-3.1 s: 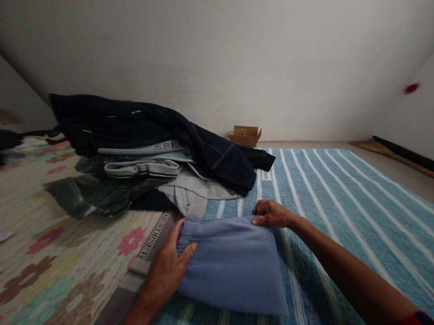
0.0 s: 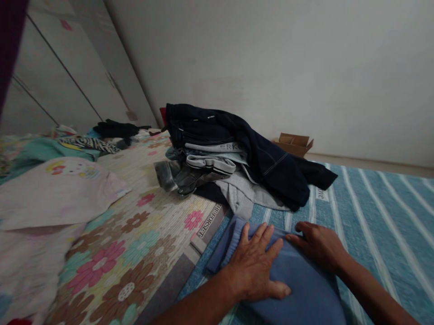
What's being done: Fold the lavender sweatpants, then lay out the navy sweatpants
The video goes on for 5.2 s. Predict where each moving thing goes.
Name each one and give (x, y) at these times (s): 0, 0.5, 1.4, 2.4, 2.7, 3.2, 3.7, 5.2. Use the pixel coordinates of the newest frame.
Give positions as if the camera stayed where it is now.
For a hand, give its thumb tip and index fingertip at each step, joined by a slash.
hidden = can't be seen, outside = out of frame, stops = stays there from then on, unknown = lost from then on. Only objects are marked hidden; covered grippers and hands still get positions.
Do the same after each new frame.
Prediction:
lavender sweatpants: (285, 274) (272, 272) (272, 272) (278, 270) (323, 261) (371, 272) (394, 267) (372, 270)
left hand: (294, 296)/(284, 241) (278, 284)/(278, 233) (250, 237)/(251, 220) (248, 238)/(243, 232) (279, 235)/(270, 218) (330, 243)/(300, 223) (354, 257)/(361, 239) (330, 251)/(302, 221)
right hand: (287, 235)/(297, 238) (269, 268)/(277, 232) (280, 265)/(286, 232) (322, 285)/(314, 270) (392, 280)/(369, 253) outside (351, 281)/(356, 240) outside

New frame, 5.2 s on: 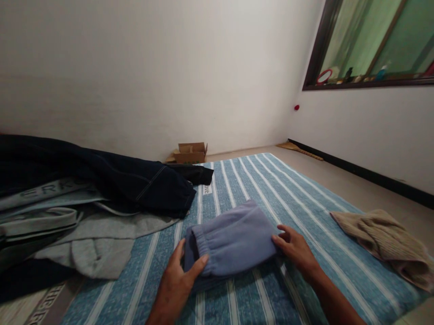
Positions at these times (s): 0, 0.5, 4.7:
lavender sweatpants: (233, 241) (231, 238) (244, 212)
left hand: (202, 252)/(186, 238) (207, 251)/(205, 253) (226, 224)/(210, 211)
right hand: (273, 234)/(276, 227) (265, 237)/(266, 242) (280, 211)/(280, 212)

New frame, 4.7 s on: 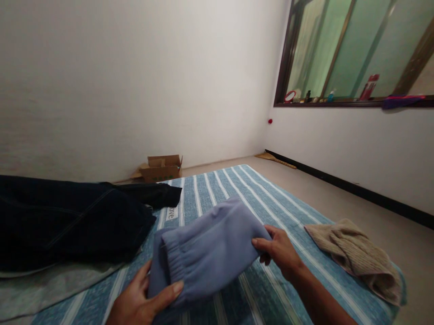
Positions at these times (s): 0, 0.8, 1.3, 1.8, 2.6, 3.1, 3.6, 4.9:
lavender sweatpants: (207, 253) (270, 194) (270, 191) (267, 193) (268, 192) (274, 196) (265, 211) (265, 211)
navy sweatpants: (61, 221) (61, 221) (61, 221) (61, 221) (61, 221) (61, 221) (61, 221) outside
right hand: (253, 241)/(255, 241) (288, 195)/(291, 197) (291, 193)/(294, 192) unknown

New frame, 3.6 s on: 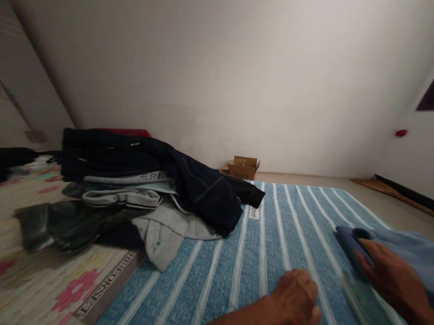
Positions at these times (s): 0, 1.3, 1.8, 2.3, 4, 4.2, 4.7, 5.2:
navy sweatpants: (173, 167) (180, 176) (181, 230) (160, 259) (227, 243) (228, 245) (234, 221) (218, 310)
left hand: (323, 319)/(318, 301) (221, 299)/(228, 285) (118, 238)/(142, 226) (63, 220)/(57, 212) (169, 281)/(168, 241) (167, 281)/(171, 241) (154, 222)/(158, 199) unknown
right hand: (355, 255)/(353, 247) (248, 207)/(242, 201) (334, 274)/(317, 256) (280, 279)/(276, 262) (306, 245)/(310, 242) (322, 251)/(326, 245) (340, 242)/(344, 235) outside

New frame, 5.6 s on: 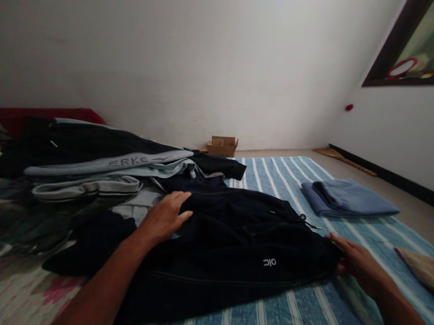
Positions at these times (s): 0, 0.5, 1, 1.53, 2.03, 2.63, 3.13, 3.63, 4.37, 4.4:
navy sweatpants: (220, 248) (221, 234) (231, 225) (227, 233) (245, 252) (242, 261) (225, 255) (230, 248) stops
left hand: (189, 213)/(192, 195) (202, 194)/(200, 193) (222, 177)/(222, 165) (175, 238)/(178, 225) (174, 232)/(178, 219) (73, 288)/(92, 247) (73, 259)/(71, 264) (79, 291)/(85, 249) (61, 251)/(45, 254) (63, 252)/(52, 254)
right hand: (327, 234)/(322, 240) (294, 219)/(300, 221) (310, 206)/(314, 208) (320, 228)/(324, 230) (357, 260)/(360, 264) (243, 247)/(240, 236) (180, 243)/(179, 233) (189, 228)/(191, 230) unknown

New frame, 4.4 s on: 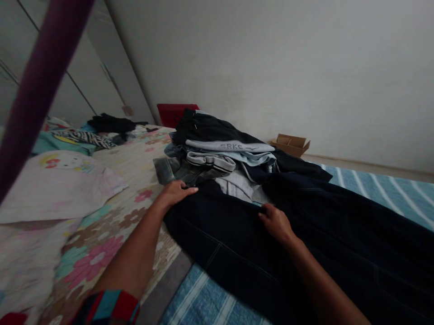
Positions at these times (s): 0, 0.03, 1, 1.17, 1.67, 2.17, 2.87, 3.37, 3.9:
navy sweatpants: (315, 248) (316, 248) (295, 257) (292, 258) (308, 257) (316, 241) (322, 240) (325, 235) (322, 235)

